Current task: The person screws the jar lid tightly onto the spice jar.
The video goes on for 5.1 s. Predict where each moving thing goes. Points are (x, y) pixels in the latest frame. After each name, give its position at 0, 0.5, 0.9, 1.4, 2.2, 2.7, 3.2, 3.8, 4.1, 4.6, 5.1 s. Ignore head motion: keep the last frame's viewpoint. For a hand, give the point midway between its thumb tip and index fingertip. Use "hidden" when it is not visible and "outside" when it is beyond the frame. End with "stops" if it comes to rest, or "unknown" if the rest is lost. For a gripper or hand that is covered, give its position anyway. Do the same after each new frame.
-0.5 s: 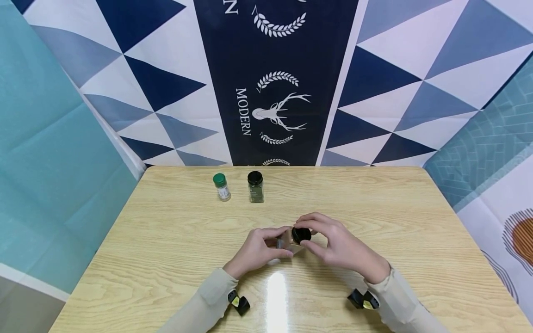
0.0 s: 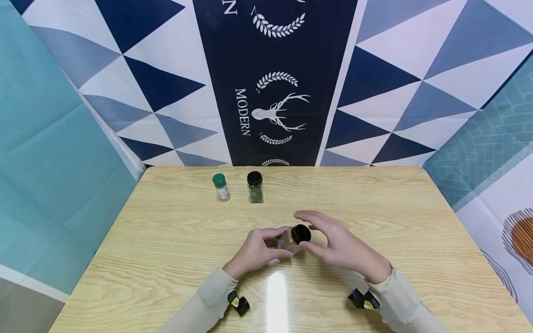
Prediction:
glass jar of brown spice: (290, 240) (290, 241) (289, 242) (289, 244) (288, 244) (290, 239) (291, 231) (293, 222) (294, 216) (294, 210) (294, 205)
black jar lid: (301, 234) (301, 236) (300, 236) (292, 234) (290, 233) (292, 228) (293, 220) (295, 211) (296, 205) (295, 199) (295, 194)
left hand: (301, 240) (300, 240) (301, 241) (299, 246) (299, 246) (301, 240) (303, 232) (305, 222) (305, 217) (305, 212) (304, 206)
right hand: (306, 230) (306, 237) (305, 236) (298, 234) (298, 238) (299, 234) (302, 226) (305, 215) (306, 210) (306, 203) (305, 199)

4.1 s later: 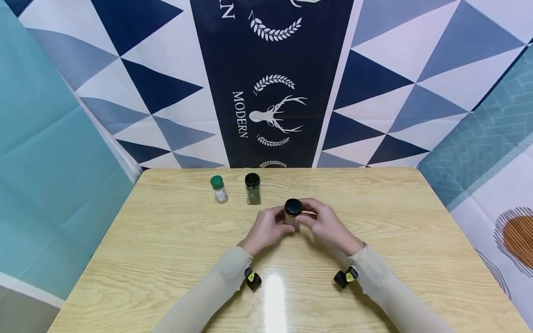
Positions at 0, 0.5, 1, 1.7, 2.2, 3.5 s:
glass jar of brown spice: (291, 217) (292, 211) (291, 206) (292, 200) (293, 195) (293, 188)
black jar lid: (293, 206) (293, 200) (292, 195) (293, 188) (293, 184) (295, 178)
left hand: (303, 218) (302, 213) (301, 207) (301, 200) (303, 196) (304, 190)
right hand: (303, 211) (304, 204) (303, 200) (303, 193) (304, 188) (305, 181)

